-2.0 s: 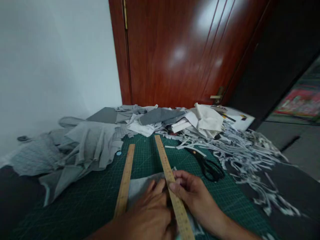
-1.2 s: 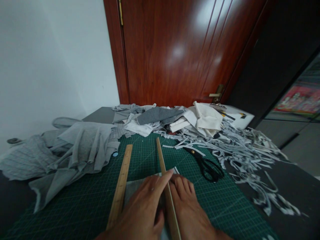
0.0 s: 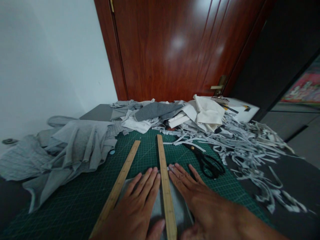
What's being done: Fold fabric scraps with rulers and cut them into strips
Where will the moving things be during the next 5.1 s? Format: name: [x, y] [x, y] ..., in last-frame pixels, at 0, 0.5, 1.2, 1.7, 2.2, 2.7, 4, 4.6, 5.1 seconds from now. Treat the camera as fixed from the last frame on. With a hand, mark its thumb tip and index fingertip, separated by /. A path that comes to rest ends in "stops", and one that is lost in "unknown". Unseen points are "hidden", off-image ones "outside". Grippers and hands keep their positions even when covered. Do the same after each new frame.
wooden ruler: [165, 185] [161, 184] [164, 185] [165, 188] [165, 190] [166, 192] [166, 190] [166, 190] [175, 186]
wooden ruler: [118, 185] [115, 185] [117, 185] [117, 185] [115, 187] [110, 191] [115, 189] [117, 191] [118, 185]
left hand: [157, 220]/[165, 180] [147, 222]/[158, 181] [158, 231]/[174, 187] [167, 232]/[174, 180] [130, 196]/[141, 183] [110, 225]/[128, 202] [112, 213]/[119, 195] [126, 226]/[143, 198] [167, 233]/[197, 229]
right hand: outside/[168, 173] outside/[167, 176] [186, 236]/[169, 170] outside/[169, 173] outside/[161, 183] outside/[151, 209] outside/[114, 197] [139, 207]/[136, 178] [185, 186]/[180, 181]

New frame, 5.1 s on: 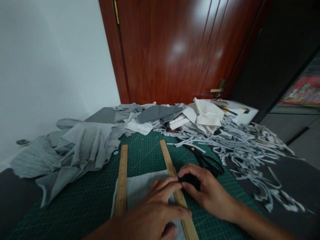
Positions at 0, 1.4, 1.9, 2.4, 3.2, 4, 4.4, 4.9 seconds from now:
wooden ruler: [175, 184] [170, 184] [167, 184] [170, 185] [173, 184] stops
left hand: [168, 226]/[196, 223] [168, 227]/[177, 193] [164, 228]/[173, 194] [179, 238]/[174, 181] [172, 237]/[170, 176] [169, 228]/[170, 177] [171, 231]/[169, 177] [169, 228]/[169, 177]
right hand: [184, 183]/[180, 179] [178, 238]/[175, 199] [185, 238]/[168, 180] [184, 232]/[168, 179] [170, 237]/[166, 167] [176, 234]/[166, 170] [176, 234]/[165, 169] [175, 238]/[167, 172]

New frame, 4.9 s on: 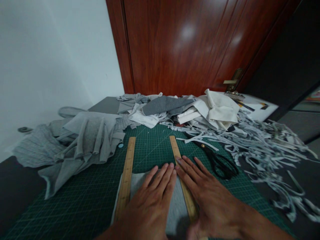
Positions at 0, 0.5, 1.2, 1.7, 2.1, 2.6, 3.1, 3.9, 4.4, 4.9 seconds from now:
small round light blue tailor's chalk: [121, 145] [121, 145] [121, 145] [120, 146] [120, 146] [119, 142] [173, 167] [176, 166] [177, 164] [177, 162]
left hand: [178, 228]/[178, 175] outside/[179, 175] outside/[179, 177] [121, 147]/[127, 144] [123, 146]/[124, 149] [119, 141]/[124, 143] [174, 163]/[173, 172] [178, 163]/[177, 171] [180, 165]/[179, 174] [179, 158]/[181, 167]
right hand: outside/[175, 168] outside/[176, 168] outside/[176, 168] outside/[176, 166] outside/[180, 161] outside/[181, 158] outside/[179, 159] outside/[179, 161] outside/[182, 157] outside/[181, 159]

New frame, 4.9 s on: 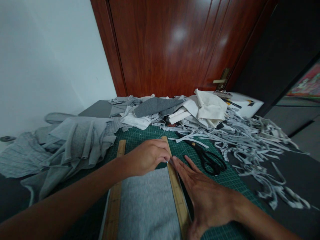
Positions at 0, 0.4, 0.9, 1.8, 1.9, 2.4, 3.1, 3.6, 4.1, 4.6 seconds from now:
small round light blue tailor's chalk: [167, 162] [168, 169] hidden hidden hidden hidden hidden hidden hidden hidden
left hand: [168, 158]/[170, 166] [169, 166]/[167, 176] [172, 172]/[172, 181] [167, 171]/[171, 179] [169, 179]/[175, 186] [169, 176]/[174, 183] [182, 206]/[172, 207] [191, 234]/[179, 237] unknown

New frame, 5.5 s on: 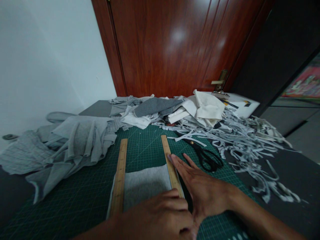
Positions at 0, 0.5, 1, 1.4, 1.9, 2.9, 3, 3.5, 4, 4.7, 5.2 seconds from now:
wooden ruler: [119, 183] [119, 183] [119, 183] [119, 183] [119, 183] [114, 195] [113, 196] [107, 200] [110, 196] stops
small round light blue tailor's chalk: hidden hidden hidden hidden [152, 160] [145, 162] stops
left hand: outside/[190, 239] [180, 217]/[184, 227] outside [177, 195]/[178, 208] [153, 157]/[153, 163] [124, 233]/[134, 191] [121, 235]/[131, 189] outside/[126, 182] outside/[120, 176] outside/[119, 176] outside/[116, 176]
right hand: outside/[170, 156] outside/[170, 157] outside/[170, 156] outside/[169, 157] outside/[167, 160] outside/[168, 163] outside/[169, 163] outside/[169, 164] [191, 237]/[169, 164] [191, 237]/[169, 164] outside/[169, 165]

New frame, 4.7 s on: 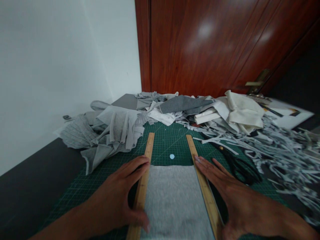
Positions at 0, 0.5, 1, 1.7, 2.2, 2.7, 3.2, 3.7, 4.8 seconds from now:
small round light blue tailor's chalk: [172, 156] [172, 156] [172, 156] [172, 156] [171, 156] [164, 160] [139, 220] [139, 225] [142, 218]
left hand: [144, 230]/[151, 164] [135, 236]/[150, 164] outside/[150, 165] outside/[150, 165] outside/[150, 166] outside/[151, 167] outside/[151, 168] outside/[152, 169] outside/[151, 168]
right hand: outside/[196, 163] outside/[197, 164] outside/[196, 164] [184, 168]/[177, 151] [174, 159]/[172, 158] [165, 162]/[163, 164] outside outside [141, 211]/[152, 221]

